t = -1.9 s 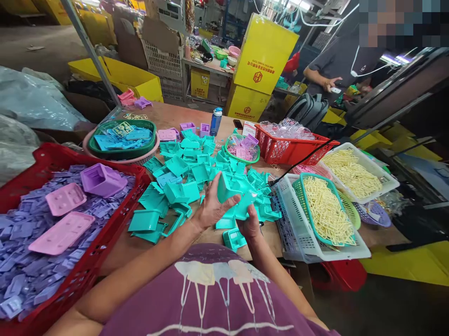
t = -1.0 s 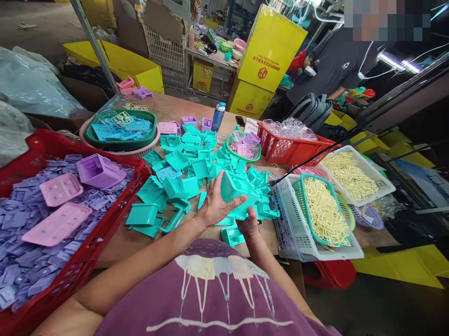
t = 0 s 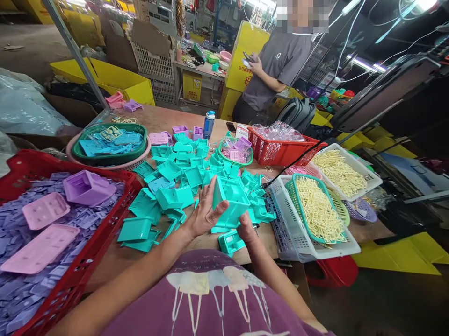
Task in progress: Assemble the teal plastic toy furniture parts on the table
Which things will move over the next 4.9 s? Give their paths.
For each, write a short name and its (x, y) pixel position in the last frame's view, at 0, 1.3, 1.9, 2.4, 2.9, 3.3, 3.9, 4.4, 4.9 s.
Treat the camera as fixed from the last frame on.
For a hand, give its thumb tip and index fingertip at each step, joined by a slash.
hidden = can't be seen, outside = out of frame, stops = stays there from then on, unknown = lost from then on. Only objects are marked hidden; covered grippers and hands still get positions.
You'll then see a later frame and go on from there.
assembled teal toy cabinet: (230, 201) (208, 216) (211, 213) (215, 217) (217, 227) (214, 231) (210, 228) (201, 224) (203, 238)
assembled teal toy cabinet: (220, 229) (220, 229) (220, 229) (220, 229) hidden hidden hidden (232, 223) (235, 219)
left hand: (226, 202)/(216, 177) (214, 227)/(211, 205) (216, 224)/(210, 211) (222, 215)/(214, 196) (222, 244)/(219, 211) (217, 241)/(215, 216) (213, 241)/(209, 231) (206, 233)/(200, 216) (203, 246)/(208, 229)
right hand: (242, 213)/(228, 196) (198, 224)/(209, 205) (205, 218)/(212, 197) (216, 224)/(214, 204) unknown

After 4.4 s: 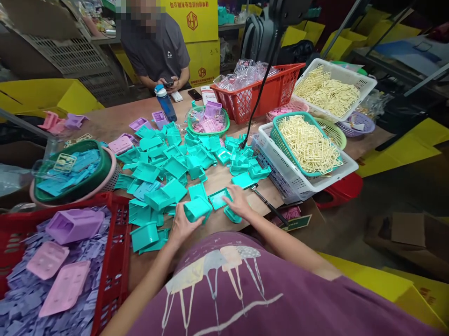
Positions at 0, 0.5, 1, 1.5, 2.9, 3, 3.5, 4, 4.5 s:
assembled teal toy cabinet: (198, 209) (207, 218) (214, 213) (214, 214) (217, 222) (218, 226) (240, 210) (222, 222) (222, 222)
assembled teal toy cabinet: (220, 199) (226, 191) (226, 188) (226, 188) (226, 188) (226, 188) (226, 187) (197, 220) (203, 217)
teal cabinet half shell: (198, 191) (198, 191) (198, 191) (198, 191) (198, 191) (198, 191) (198, 191) (198, 191) (228, 195)
small black-handled hammer: (268, 203) (268, 203) (268, 198) (236, 216) (262, 202) stops
left hand: (204, 215)/(192, 203) (208, 225)/(207, 210) (219, 220)/(204, 204) (219, 218)/(204, 205) unknown
right hand: (223, 197)/(225, 189) (235, 192)/(237, 186) (267, 204)/(266, 203) (238, 224)/(233, 218) (219, 227)/(219, 197) (215, 220)/(217, 201) (242, 208)/(248, 195) (219, 197)/(218, 189) (235, 192)/(237, 190)

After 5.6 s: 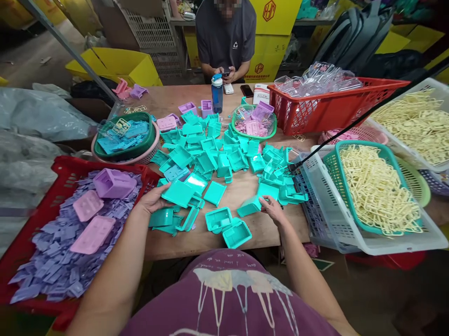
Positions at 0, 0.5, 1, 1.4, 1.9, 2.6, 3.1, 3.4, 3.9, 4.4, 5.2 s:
teal cabinet half shell: (249, 206) (252, 205) (262, 203) (301, 225) (275, 221) (273, 208) (290, 190) (273, 180) (279, 205) (222, 230) (231, 206)
teal cabinet half shell: hidden hidden hidden hidden hidden (260, 187) (240, 168) (234, 170) (217, 213) (153, 270) (171, 242)
left hand: (172, 180)/(175, 185) (177, 184)/(174, 182) (245, 173)/(246, 169) (264, 197)/(267, 196) (278, 196)/(287, 192) (252, 187)/(261, 187) (234, 173)/(240, 167) (226, 176)/(231, 166) (220, 198)/(218, 200) (173, 236)/(165, 228) unknown
right hand: (258, 197)/(259, 198) (257, 205)/(259, 202) (263, 204)/(259, 204) (309, 219)/(297, 222) (271, 212)/(274, 216) (265, 206)/(273, 202) (282, 189)/(289, 187) (270, 175)/(274, 177) (276, 195)/(280, 198) (217, 224)/(218, 198) (231, 198)/(227, 191)

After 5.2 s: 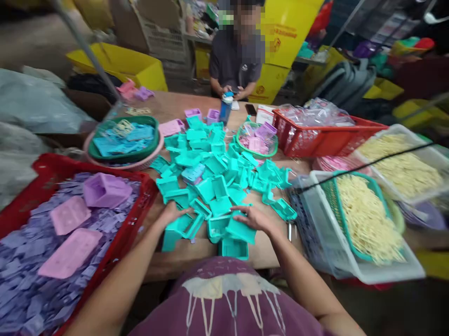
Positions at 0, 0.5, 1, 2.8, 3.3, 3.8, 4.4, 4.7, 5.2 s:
assembled teal toy cabinet: (234, 247) (234, 247) (224, 257) (223, 266) (157, 290) (171, 235) (171, 239) (171, 239) (171, 247)
assembled teal toy cabinet: (219, 228) (222, 225) (220, 226) (223, 236) (135, 271) (152, 222) (145, 235) (145, 235) (157, 217)
teal cabinet half shell: (241, 230) (247, 243) (253, 255) (243, 223) (183, 230) (198, 218) (252, 243) (256, 239) (256, 239)
teal cabinet half shell: (165, 263) (180, 243) hidden (184, 250) outside (146, 257) (131, 279) (123, 288) (144, 258)

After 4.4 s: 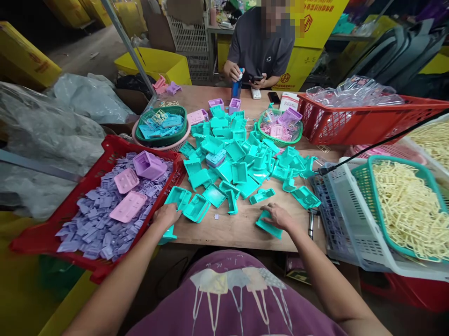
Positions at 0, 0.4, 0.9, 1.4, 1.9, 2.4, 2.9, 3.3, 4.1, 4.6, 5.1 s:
assembled teal toy cabinet: (197, 208) (197, 208) (196, 217) (186, 216) (176, 215) stops
assembled teal toy cabinet: (177, 199) (177, 199) (186, 190) stops
teal cabinet half shell: (167, 234) (161, 240) (176, 220) (148, 259) (193, 218) (195, 210) (185, 212) (181, 208) (184, 212) (251, 223) (249, 217)
long pink plastic panel: (128, 206) (128, 206) (128, 206) (128, 206) (120, 212) (90, 187) (101, 181) stops
small pink plastic tray: (126, 180) (126, 180) (126, 180) (126, 180) (126, 180) (126, 180) (124, 176) (111, 155) stops
purple toy cabinet: (149, 165) (149, 165) (149, 165) (149, 165) (149, 165) (149, 165) (149, 165) (152, 167) (131, 160) (137, 159) (137, 159)
left hand: (180, 210)/(176, 210) (173, 217)/(172, 210) (187, 199)/(184, 196) (166, 223)/(164, 225) (154, 193)/(140, 184) (103, 186)/(71, 180) (137, 182)/(129, 170) (141, 166)/(138, 153) (112, 167)/(125, 168) (210, 216)/(215, 215) (238, 205)/(249, 214)
right hand: (265, 218)/(261, 210) (211, 213)/(205, 211) (185, 225)/(186, 222) unknown

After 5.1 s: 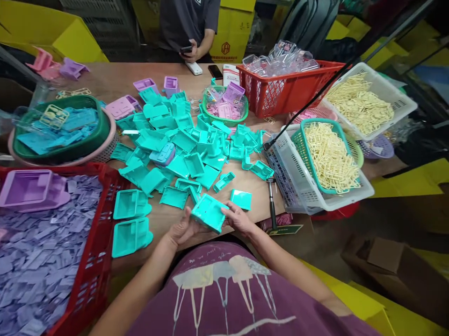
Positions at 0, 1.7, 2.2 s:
teal cabinet half shell: (241, 199) (231, 223) (228, 223)
teal cabinet half shell: (210, 212) (182, 222) (192, 230)
left hand: (193, 205)/(211, 207) (188, 249)/(187, 189) (205, 265)/(183, 185)
right hand: (223, 206)/(222, 207) (234, 273)/(240, 184) (217, 277)/(236, 190)

